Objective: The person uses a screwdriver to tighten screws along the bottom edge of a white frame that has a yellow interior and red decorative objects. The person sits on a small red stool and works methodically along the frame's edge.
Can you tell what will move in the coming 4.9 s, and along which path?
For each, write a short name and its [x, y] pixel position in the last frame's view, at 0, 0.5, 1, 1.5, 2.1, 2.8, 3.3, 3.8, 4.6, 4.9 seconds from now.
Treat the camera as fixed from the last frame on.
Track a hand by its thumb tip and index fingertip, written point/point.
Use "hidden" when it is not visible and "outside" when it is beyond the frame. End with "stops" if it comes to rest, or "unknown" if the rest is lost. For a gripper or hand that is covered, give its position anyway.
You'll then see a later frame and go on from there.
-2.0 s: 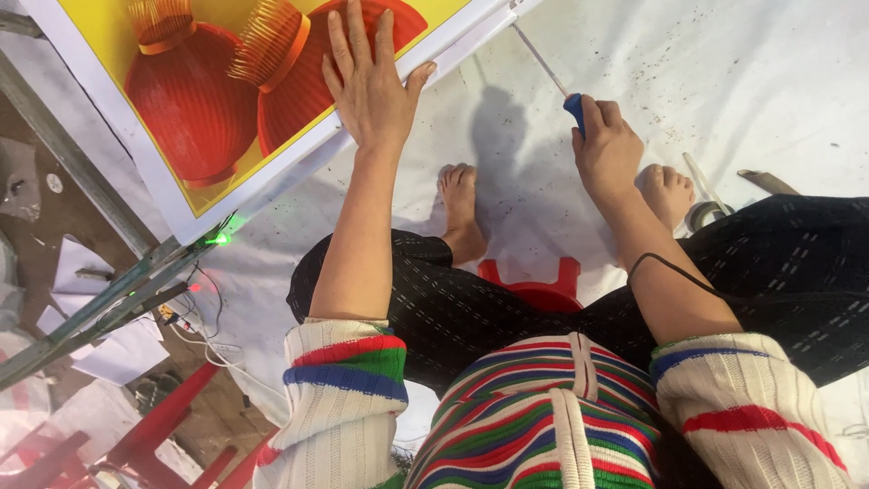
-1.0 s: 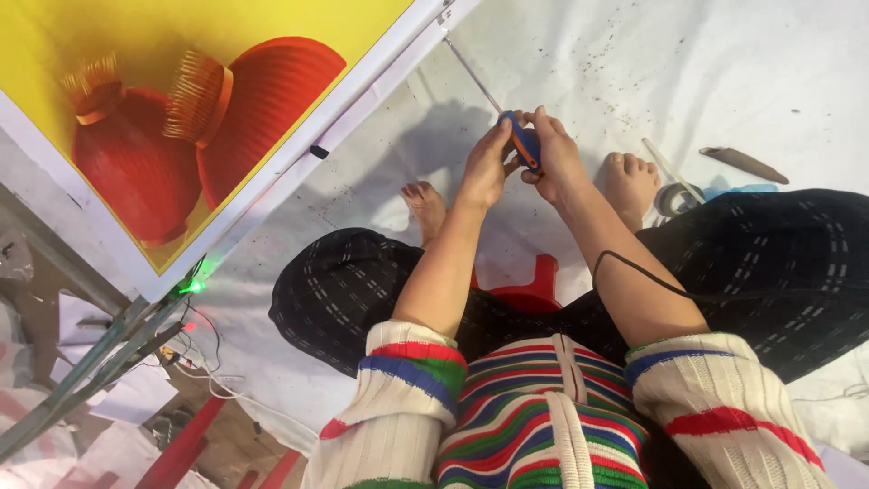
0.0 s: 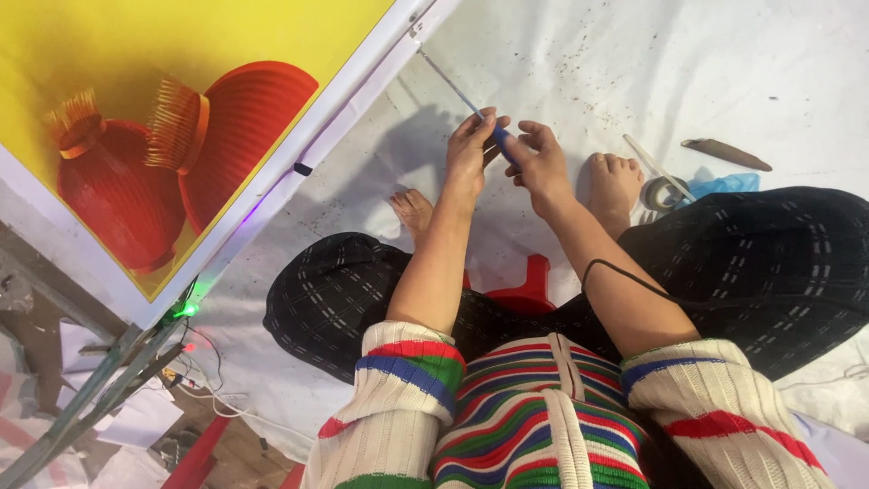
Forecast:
blue-handled screwdriver: [482, 118] [482, 117] [485, 117] [485, 117] [497, 112] [545, 100] [517, 77] [513, 94] [508, 93] [506, 92]
left hand: [495, 116]/[493, 108] [493, 107]/[489, 103] [492, 105]/[486, 97] [488, 106]/[484, 96] [516, 119]/[509, 106] [419, 192]/[405, 154] [428, 102]/[415, 72] [455, 41]/[448, 20] [450, 31]/[444, 9] [449, 32]/[446, 9]
right hand: [511, 136]/[521, 128] [527, 133]/[512, 140] [507, 144]/[517, 134] [558, 125]/[523, 135] [567, 126]/[519, 142] [572, 157]/[589, 125] [538, 123]/[551, 94] [538, 138]/[545, 113] [528, 140]/[532, 117] [526, 138]/[533, 118]

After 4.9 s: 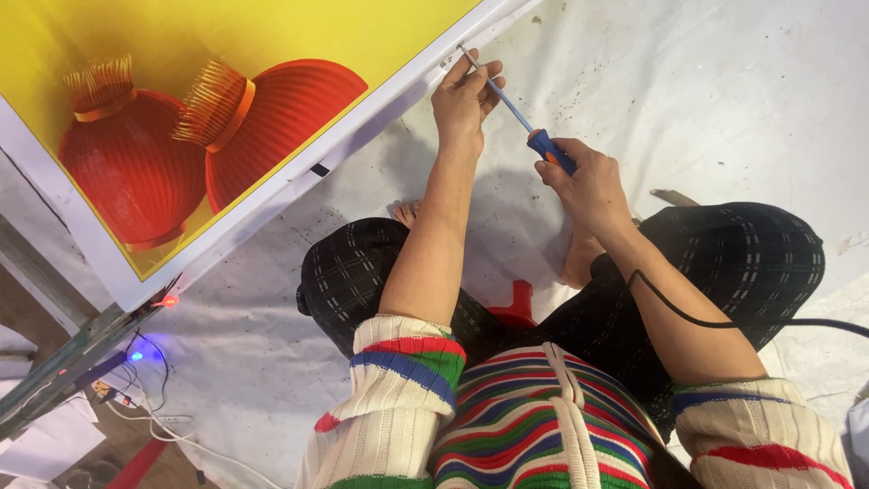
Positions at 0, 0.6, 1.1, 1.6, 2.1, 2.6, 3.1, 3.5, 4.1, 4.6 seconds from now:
left hand: [482, 70]/[480, 52] [529, 103]/[543, 99] [526, 106]/[544, 101] [547, 127]/[554, 115] [546, 137]/[549, 122] [537, 136]/[538, 125] [541, 135]/[542, 123] [536, 137]/[535, 122] stops
right hand: [542, 163]/[546, 149] [543, 150]/[538, 150] [532, 164]/[541, 151] [535, 161]/[551, 140] [546, 153]/[549, 147] [537, 164]/[544, 145] [536, 155]/[534, 145] [519, 169]/[521, 161] [518, 171]/[519, 162] [522, 156]/[522, 145]

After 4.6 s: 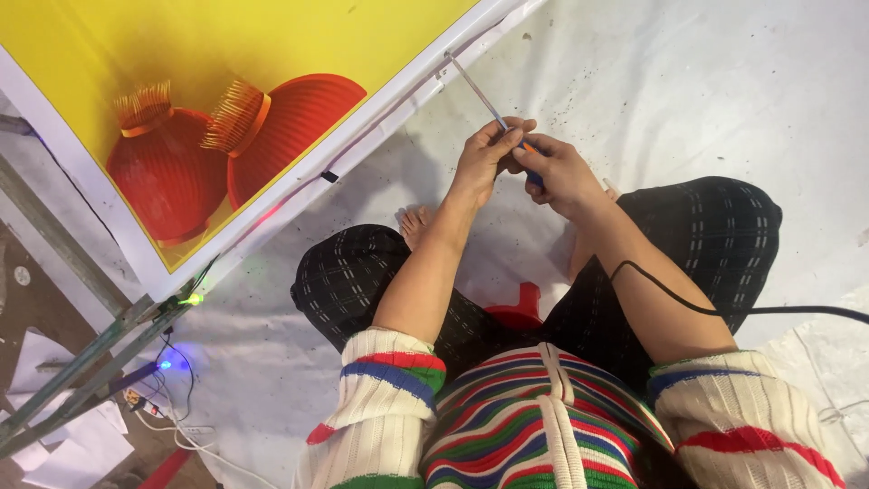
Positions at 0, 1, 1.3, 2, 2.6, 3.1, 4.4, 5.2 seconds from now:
right hand: [512, 146]/[514, 139] [520, 150]/[526, 138] [519, 149]/[519, 143] [519, 165]/[528, 131] [511, 158]/[518, 143] [517, 152]/[515, 143] [514, 166]/[524, 131] [513, 159]/[519, 137]

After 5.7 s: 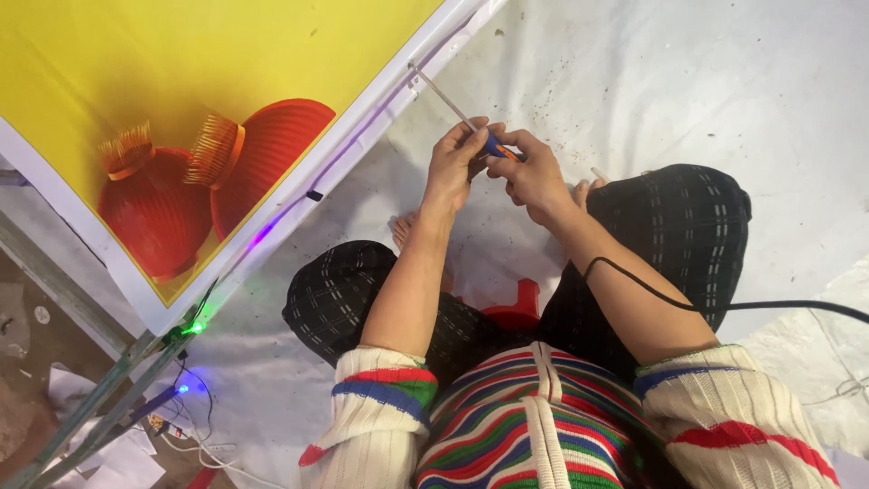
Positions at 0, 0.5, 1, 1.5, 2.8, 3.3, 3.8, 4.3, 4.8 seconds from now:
right hand: [490, 160]/[494, 139] [486, 161]/[490, 141] [485, 165]/[493, 137] [496, 170]/[492, 133] [492, 167]/[492, 136] [496, 177]/[493, 137] [495, 180]/[495, 136] [493, 162]/[497, 133] [486, 165]/[492, 138]

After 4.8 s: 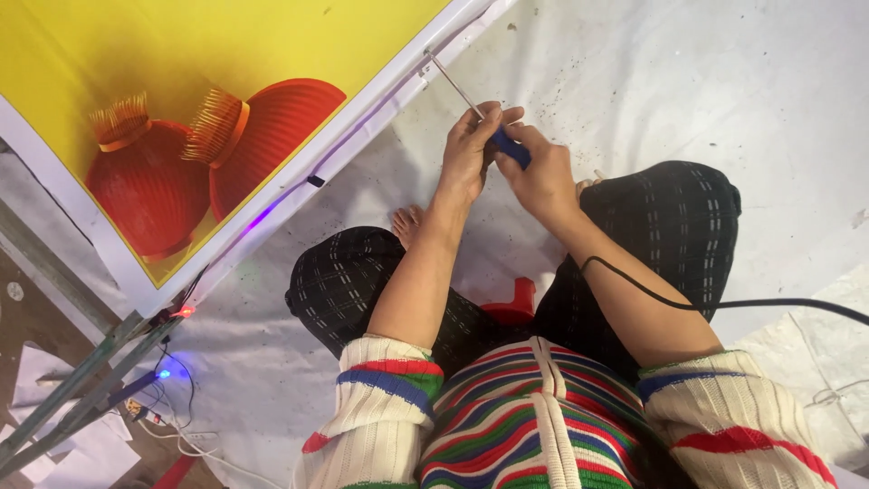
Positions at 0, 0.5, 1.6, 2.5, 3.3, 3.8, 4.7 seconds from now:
blue-handled screwdriver: [483, 118] [486, 118] [499, 131] [465, 140] [462, 139] [469, 140] [473, 148]
left hand: [498, 110]/[498, 103] [503, 121]/[499, 103] [469, 103]/[468, 99] [476, 131]/[475, 132] [471, 132]/[471, 129] [477, 134]/[479, 136] [483, 147]/[482, 148]
right hand: [498, 156]/[505, 129] [500, 156]/[512, 105] [520, 165]/[535, 117] [480, 173]/[484, 147] [471, 170]/[478, 142] [482, 171]/[484, 145] [483, 172]/[489, 153]

